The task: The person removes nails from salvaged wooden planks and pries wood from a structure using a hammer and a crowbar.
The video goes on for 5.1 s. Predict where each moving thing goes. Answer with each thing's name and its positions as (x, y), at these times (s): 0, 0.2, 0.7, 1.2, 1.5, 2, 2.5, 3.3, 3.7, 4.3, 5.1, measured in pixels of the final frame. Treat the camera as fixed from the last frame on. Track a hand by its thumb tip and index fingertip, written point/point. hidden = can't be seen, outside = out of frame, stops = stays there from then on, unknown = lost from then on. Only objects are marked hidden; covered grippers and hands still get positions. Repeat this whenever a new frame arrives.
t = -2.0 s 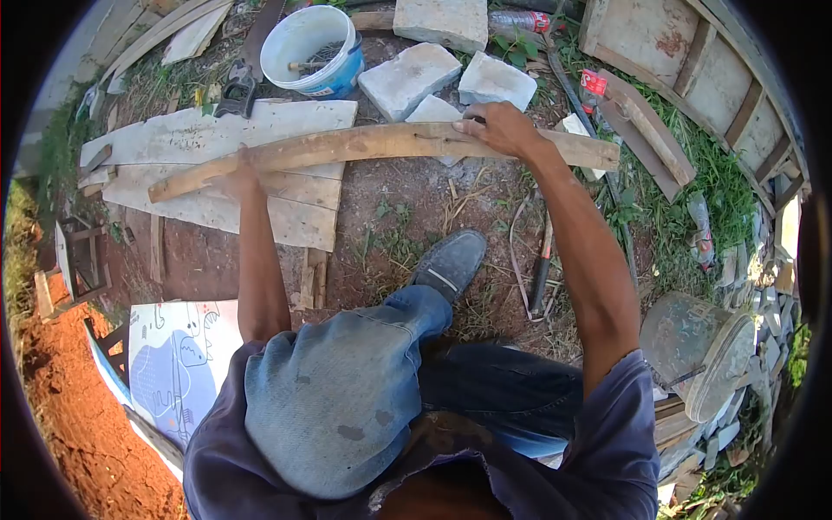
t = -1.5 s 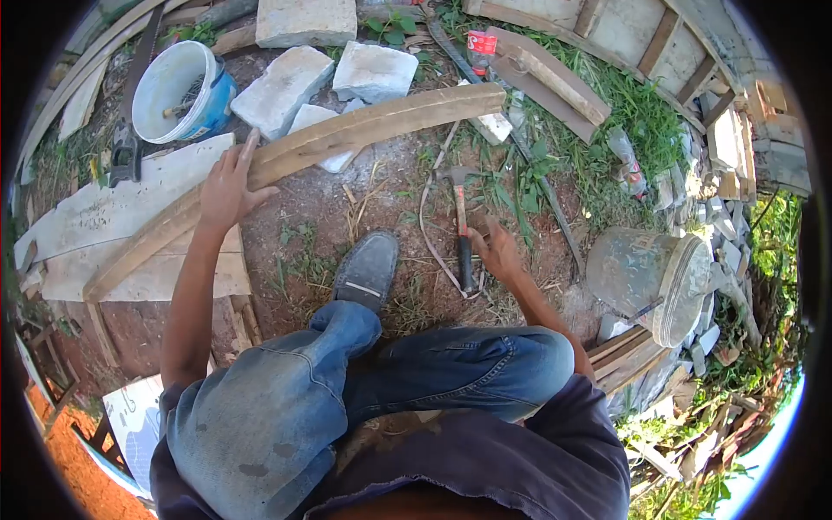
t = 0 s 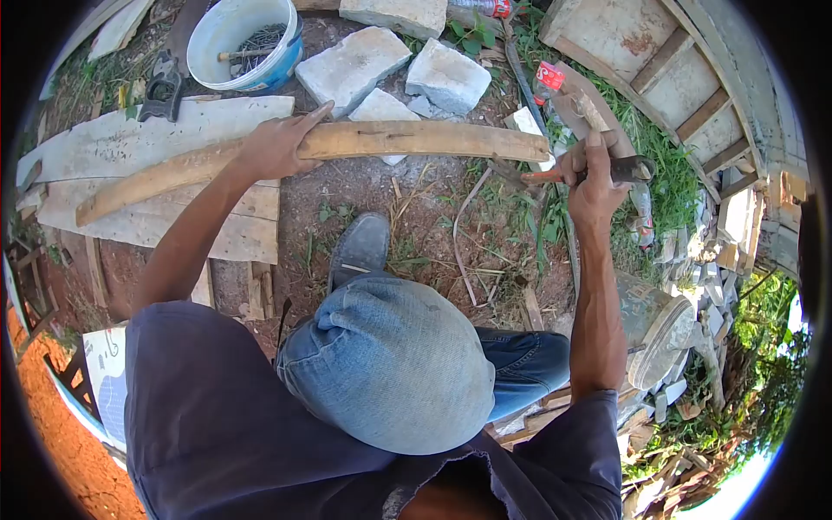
long wooden plank with nails: (289, 143) (295, 142) (267, 150) (269, 146) (270, 148) (281, 144) (292, 134) (309, 142) (299, 145) (288, 142) (283, 141)
claw hammer with black grip: (578, 170) (527, 119) (361, 98) (356, 93) (361, 96) (346, 76) (525, 186) (418, 245) (439, 251) (412, 205) (548, 203)
left hand: (313, 163)/(331, 101) (314, 162)/(331, 99) (312, 159)/(324, 107) (316, 154)/(322, 114) (312, 163)/(327, 104) (312, 156)/(328, 106) (313, 159)/(332, 100) (314, 167)/(328, 106) (301, 171)/(316, 104) (292, 167)/(296, 101) (285, 163)/(291, 96)
right hand: (590, 133)/(589, 154) (483, 100)/(496, 113) (311, 97)/(325, 88) (302, 94)/(313, 83) (300, 99)/(324, 89) (309, 75)/(326, 65) (568, 165)/(551, 169) (428, 251)/(433, 256) (429, 250)/(439, 255) (411, 194)/(396, 210) (478, 202)/(485, 194)

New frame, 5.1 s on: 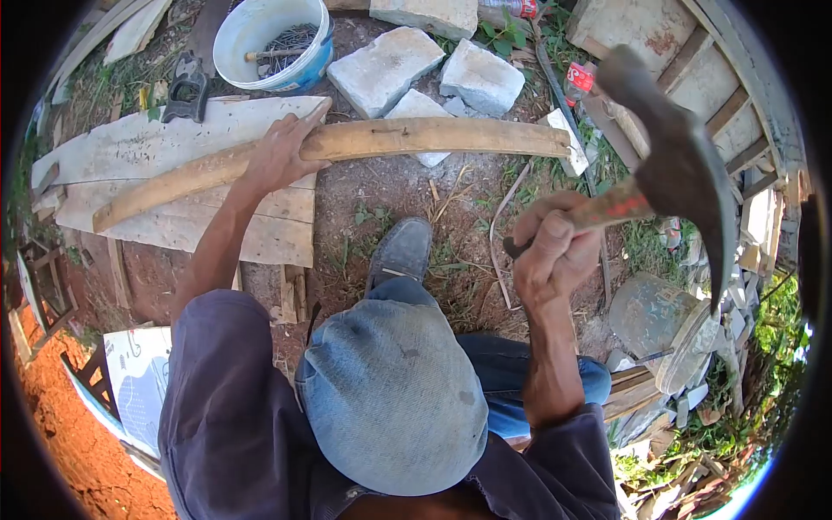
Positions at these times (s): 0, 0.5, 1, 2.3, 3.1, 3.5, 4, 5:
long wooden plank with nails: (318, 142) (311, 145) (314, 146) (316, 144) (346, 144) (313, 147) (305, 150) (292, 152)
claw hammer with black grip: (601, 211) (482, 174) (460, 181) (493, 200) (603, 262) (625, 243) (434, 91) (342, 62)
left hand: (321, 165)/(326, 96) (320, 163)/(325, 96) (322, 152)/(328, 88) (320, 165)/(327, 99) (331, 162)/(345, 97) (297, 123)/(288, 86) (221, 115)/(214, 104) (217, 119)/(216, 114)
right hand: (538, 210)/(539, 201) (463, 182)/(484, 186) (453, 197)/(472, 200) (458, 191)/(467, 198) (641, 289)/(604, 252) (647, 229)/(642, 224) (387, 98)/(396, 97) (286, 64)/(304, 59)

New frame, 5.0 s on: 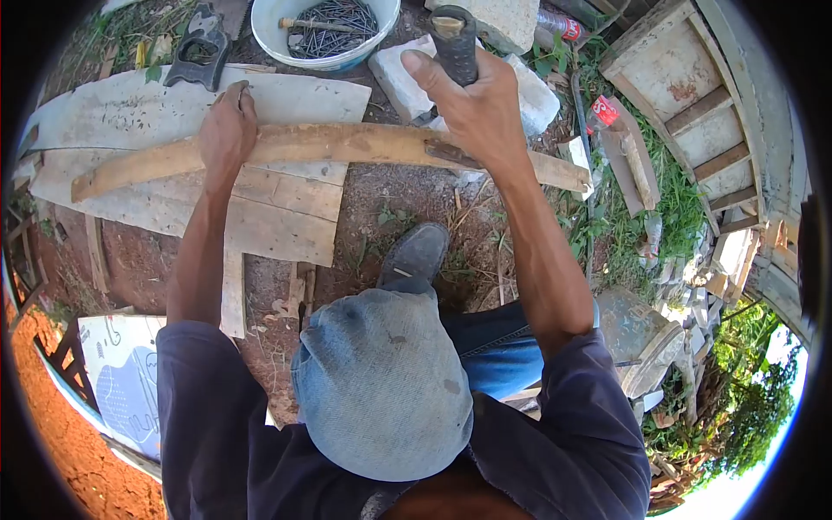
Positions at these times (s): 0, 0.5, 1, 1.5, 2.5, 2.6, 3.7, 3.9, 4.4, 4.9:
long wooden plank with nails: (325, 143) (335, 146) (337, 140) (348, 134) (340, 135) (336, 138) (326, 134) (324, 136) stops
claw hammer with black grip: (455, 84) (357, 127) (581, 214) (510, 302) (481, 239) (512, 256) (517, 198) (603, 194) (489, 201) (551, 167)
right hand: (391, 65)/(402, 61) (274, 126)/(295, 115) (613, 174)/(590, 182) (507, 313)/(516, 288) (499, 218)/(481, 229) (527, 234)/(511, 238) (511, 191)/(501, 208) (591, 193)/(569, 197) (472, 193)/(489, 186) (543, 169)/(535, 189)

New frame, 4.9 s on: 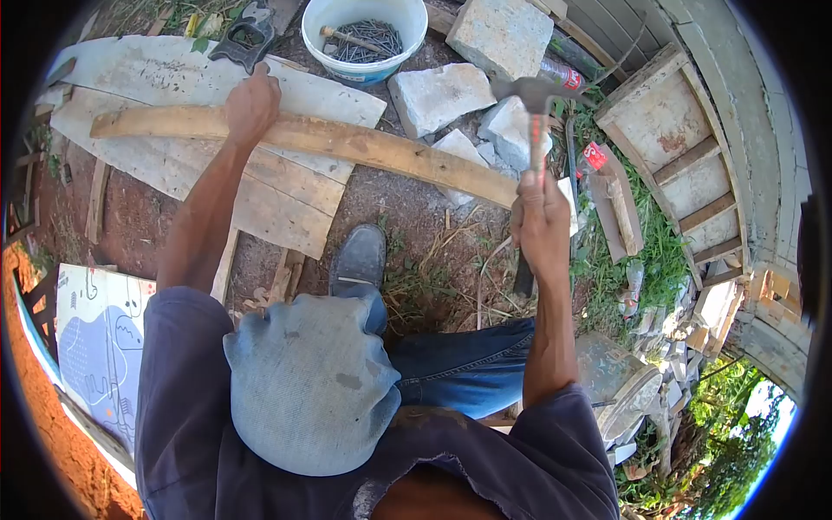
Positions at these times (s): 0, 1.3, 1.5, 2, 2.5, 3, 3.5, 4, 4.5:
long wooden plank with nails: (335, 139) (346, 148) (392, 163) (405, 157) (361, 139) (372, 138) (367, 134) (374, 148) (368, 137)
claw hammer with black grip: (534, 175) (483, 233) (538, 283) (526, 306) (527, 292) (592, 277) (521, 246) (522, 276) (512, 265)
left hand: (271, 76)/(264, 71) (271, 74)/(268, 60) (367, 133)/(363, 94) (434, 195)/(479, 140) (409, 169)/(453, 113) (473, 180)/(505, 137) (473, 184)/(509, 144) (464, 186)/(509, 154) (459, 173)/(505, 140)
right hand: (526, 175)/(519, 196) (475, 237)/(475, 248) (541, 273)/(527, 275) (537, 295)/(526, 295) (538, 281)/(525, 283) (593, 273)/(587, 271) (523, 236)/(521, 242) (540, 262)/(527, 264) (528, 262)/(519, 259)

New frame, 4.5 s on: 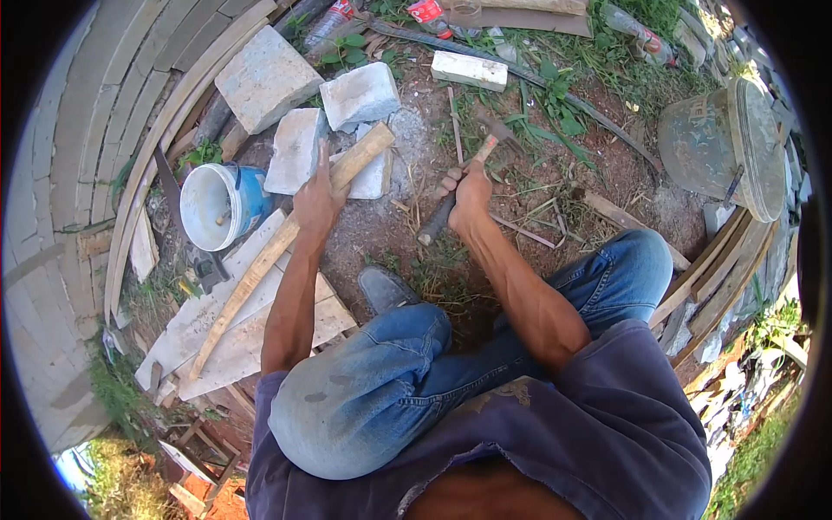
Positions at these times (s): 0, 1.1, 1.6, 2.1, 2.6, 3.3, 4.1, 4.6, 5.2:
long wooden plank with nails: (269, 256) (274, 260) (273, 253) (259, 264) (250, 276) (244, 294) (247, 302) (243, 304) (239, 314)
claw hammer with black grip: (465, 179) (480, 139) (482, 128) (537, 90) (586, 92) (483, 134) (471, 161) (577, 133) (409, 227)
left hand: (346, 185)/(320, 140) (359, 190)/(331, 140) (357, 181)/(322, 136) (341, 197)/(306, 149) (333, 214)/(297, 157) (319, 241)/(279, 188) (320, 236)/(292, 186) (307, 248)/(274, 200) (308, 268)/(272, 220)
right hand: (477, 158)/(462, 168) (465, 131)/(475, 146) (469, 111)/(475, 131) (498, 71)/(497, 100) (524, 90)/(512, 112) (465, 155)/(475, 172) (446, 169)/(463, 179) (562, 109)/(535, 129) (411, 225)/(425, 229)

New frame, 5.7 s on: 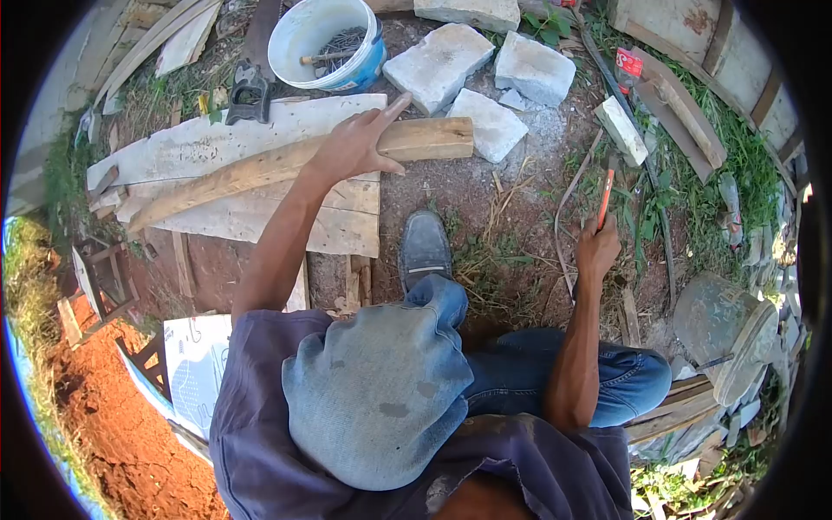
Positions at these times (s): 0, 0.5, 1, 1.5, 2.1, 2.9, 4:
long wooden plank with nails: (276, 165) (268, 155) (279, 174) (283, 181) (266, 179) (280, 180) (280, 180)
claw hammer with black grip: (601, 221) (570, 220) stops
long ribbed steel crowbar: (643, 149) (643, 149) (643, 149) (643, 149) (650, 167) (637, 132) (780, 262)
left hand: (399, 172)/(407, 93) (373, 158)/(385, 101) (372, 159)/(362, 101) (244, 206)/(220, 205) (480, 203)/(489, 175) (476, 235)/(486, 211) (605, 126)/(632, 118)
right hand: (592, 214)/(599, 220) (562, 181)/(591, 174) (464, 187)/(478, 171) (434, 169)/(457, 144) (675, 275)/(677, 270) (655, 231)/(660, 220) (680, 396)/(665, 407)

